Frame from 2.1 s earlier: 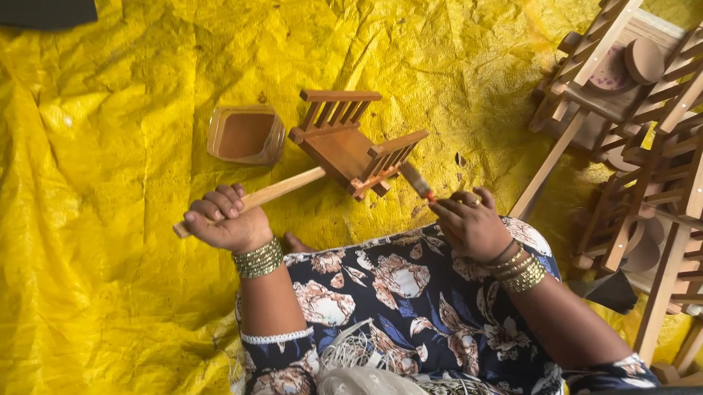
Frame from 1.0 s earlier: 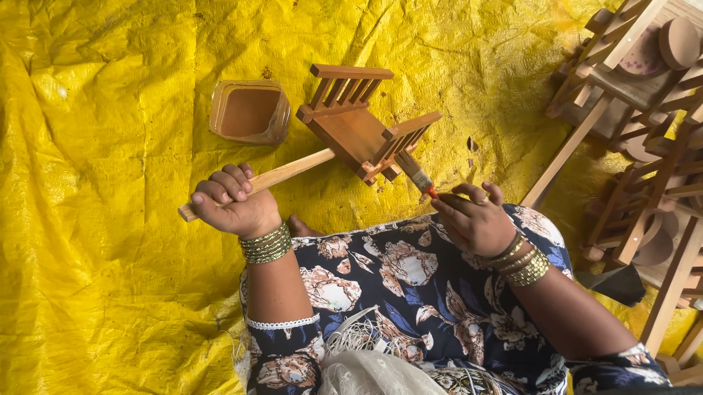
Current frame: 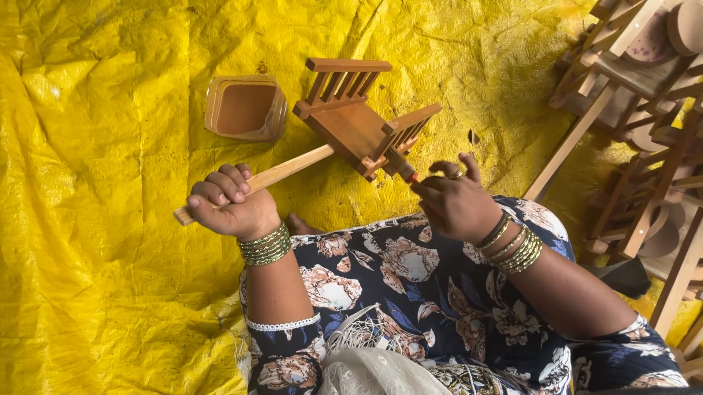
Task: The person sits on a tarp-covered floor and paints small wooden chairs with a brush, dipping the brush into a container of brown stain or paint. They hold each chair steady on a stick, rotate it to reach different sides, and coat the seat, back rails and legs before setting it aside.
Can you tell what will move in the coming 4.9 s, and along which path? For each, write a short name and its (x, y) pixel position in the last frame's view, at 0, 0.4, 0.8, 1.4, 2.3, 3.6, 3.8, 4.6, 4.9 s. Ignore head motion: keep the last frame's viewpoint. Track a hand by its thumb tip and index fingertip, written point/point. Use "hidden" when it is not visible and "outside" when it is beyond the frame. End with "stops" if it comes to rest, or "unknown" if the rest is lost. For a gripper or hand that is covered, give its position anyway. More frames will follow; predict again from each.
paintbrush with an orange-red handle: (414, 180) (429, 164) (470, 143) (424, 177) (410, 181) (431, 143) (431, 156) (440, 150) (439, 168)
left hand: (187, 199)/(222, 204) (187, 201)/(222, 205) (183, 199)/(219, 202) (189, 195)/(223, 200) (193, 190)/(222, 200) (181, 199)/(213, 207) (180, 202)/(214, 206) (175, 205)/(211, 208) (173, 202)/(209, 208)
right hand: (426, 204)/(413, 190) (433, 200)/(424, 182) (479, 154)/(471, 144) (444, 191)/(429, 174) (425, 215)/(417, 188) (436, 163)/(428, 151) (441, 169)/(431, 164) (452, 167)/(434, 151) (446, 184)/(441, 174)

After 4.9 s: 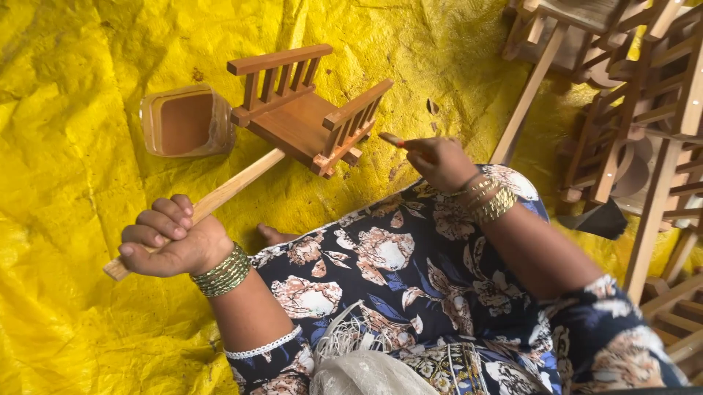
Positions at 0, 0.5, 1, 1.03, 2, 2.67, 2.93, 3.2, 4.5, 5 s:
paintbrush with an orange-red handle: (403, 145) (390, 138) (389, 140) (392, 140) (382, 150) (379, 151) (377, 155) (385, 149) (363, 162) (358, 179)
right hand: (413, 160)/(406, 150) (399, 150)/(390, 139) (398, 152)/(386, 141) (400, 153)/(388, 142) (394, 163)/(382, 148) (396, 172)/(383, 154) (391, 167)/(380, 153) (399, 172)/(388, 152) (377, 177)/(367, 161) (378, 196)/(366, 179)

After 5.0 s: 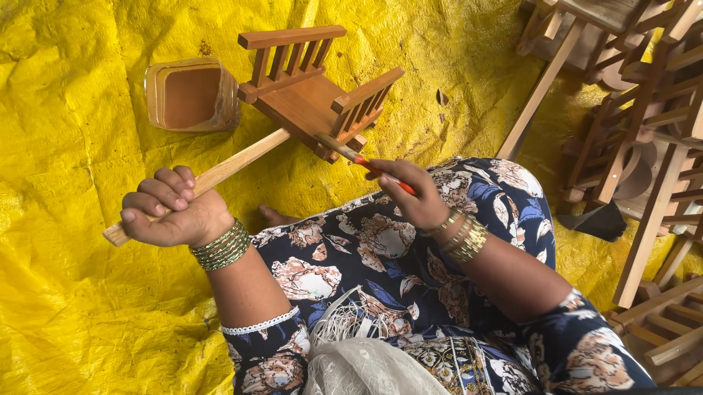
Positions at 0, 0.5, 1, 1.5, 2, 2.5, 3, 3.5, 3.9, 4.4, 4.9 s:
paintbrush with an orange-red handle: (364, 162) (356, 156) (378, 157) (374, 149) (359, 167) (384, 175) (359, 170) (409, 143) (372, 174) (394, 121) (385, 128)
left hand: (120, 211)/(160, 211) (125, 213)/(164, 213) (127, 207)/(166, 210) (130, 207)/(167, 210) (131, 207)/(169, 209) (129, 204)/(167, 208) (126, 203)/(165, 208) (122, 207)/(162, 208) (113, 206)/(157, 206) (106, 232)/(145, 227) (103, 239)/(142, 235)
right hand: (383, 181)/(372, 164) (373, 169)/(360, 157) (394, 192)/(388, 166) (385, 181)/(375, 157) (378, 197)/(364, 175) (403, 197)/(392, 184) (375, 194)/(364, 181) (420, 163)/(414, 150) (389, 190)/(378, 179) (399, 140)/(392, 127) (387, 149)/(380, 129)

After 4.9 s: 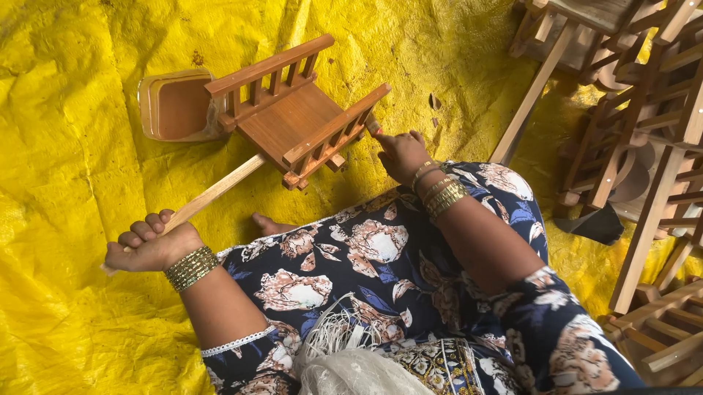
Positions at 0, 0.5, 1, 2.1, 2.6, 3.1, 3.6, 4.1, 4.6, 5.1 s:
stained wooden toy cart with railings and a long stick handle: (286, 127) (286, 125) (286, 124) (287, 126) (286, 126) (285, 123) (292, 124) (289, 121) (293, 128) (283, 152)
paintbrush with an orange-red handle: (378, 134) (375, 152) (374, 148) (433, 96) (433, 97) (405, 115) (357, 151) (353, 167) (390, 163) (396, 165)
left hand: (101, 252)/(138, 247) (103, 236)/(136, 243) (103, 234)/(135, 240) (103, 236)/(130, 246) (99, 236)/(130, 244) (104, 226)/(134, 236) (126, 222)/(155, 232) (142, 210)/(170, 222) (177, 198)/(197, 214) (172, 271)/(202, 235)
right hand: (380, 155)/(373, 134) (381, 173)/(375, 153) (390, 168)/(379, 154) (444, 88)/(438, 90) (451, 93)/(439, 95) (425, 109)/(411, 110) (385, 169)/(368, 159) (373, 191)/(358, 176) (405, 196)/(389, 174) (407, 198)/(399, 175)

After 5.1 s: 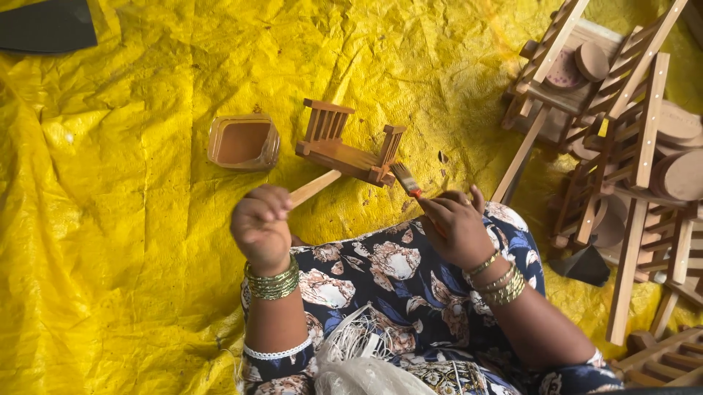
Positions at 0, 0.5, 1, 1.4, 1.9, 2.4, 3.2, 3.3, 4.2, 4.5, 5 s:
stained wooden toy cart with railings and a long stick handle: (344, 161) (388, 173) (367, 147) (338, 160) (323, 164) (325, 165) (336, 161) (338, 161) (333, 168) (336, 167) (326, 167)
paintbrush with an orange-red handle: (417, 194) (486, 165) (465, 159) (462, 152) (361, 127) (371, 129) (389, 122) (377, 121) (418, 131) (412, 127) (399, 158)
left hand: (251, 237)/(270, 220) (377, 107)/(378, 134) (167, 97)/(217, 116) (151, 233)/(195, 235) (163, 269)/(206, 270) (167, 274)/(209, 275) (151, 281)/(199, 282) (147, 283)/(194, 284) (111, 295)/(159, 294) (110, 294)/(162, 293) (104, 296)/(156, 294)
right hand: (425, 222)/(419, 203) (503, 181)/(492, 167) (487, 169)/(473, 158) (484, 172)/(471, 156) (364, 149)/(360, 131) (384, 154)/(371, 142) (405, 147)/(395, 133) (389, 145)/(379, 129) (432, 144)/(422, 139) (426, 130)/(419, 126) (409, 171)/(400, 165)

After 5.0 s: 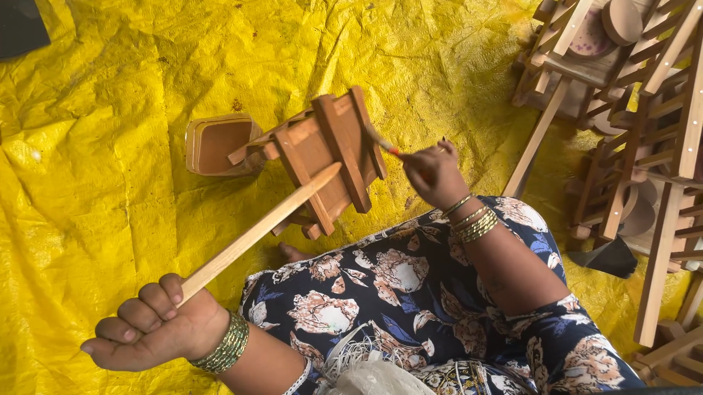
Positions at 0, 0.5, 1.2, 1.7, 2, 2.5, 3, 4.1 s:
stained wooden toy cart with railings and a long stick handle: (316, 170) (311, 166) (316, 166) (320, 161) (326, 164) (331, 165) (348, 178) (270, 234)
paintbrush with an orange-red handle: (397, 153) (410, 191) (379, 211) (368, 214) (403, 245) (335, 283) (353, 283) (240, 136)
left hand: (86, 347)/(143, 336) (90, 342)/(142, 327) (100, 345)/(154, 328) (116, 345)/(173, 329) (132, 344)/(187, 328) (172, 338)/(221, 323) (197, 333)/(242, 312) (249, 391)/(272, 379)
right hand: (409, 167)/(399, 160) (419, 212)/(412, 199) (398, 233)/(388, 219) (389, 238)/(379, 223) (423, 263)/(411, 257) (374, 312)/(357, 297) (395, 310)/(378, 297) (245, 139)/(242, 133)

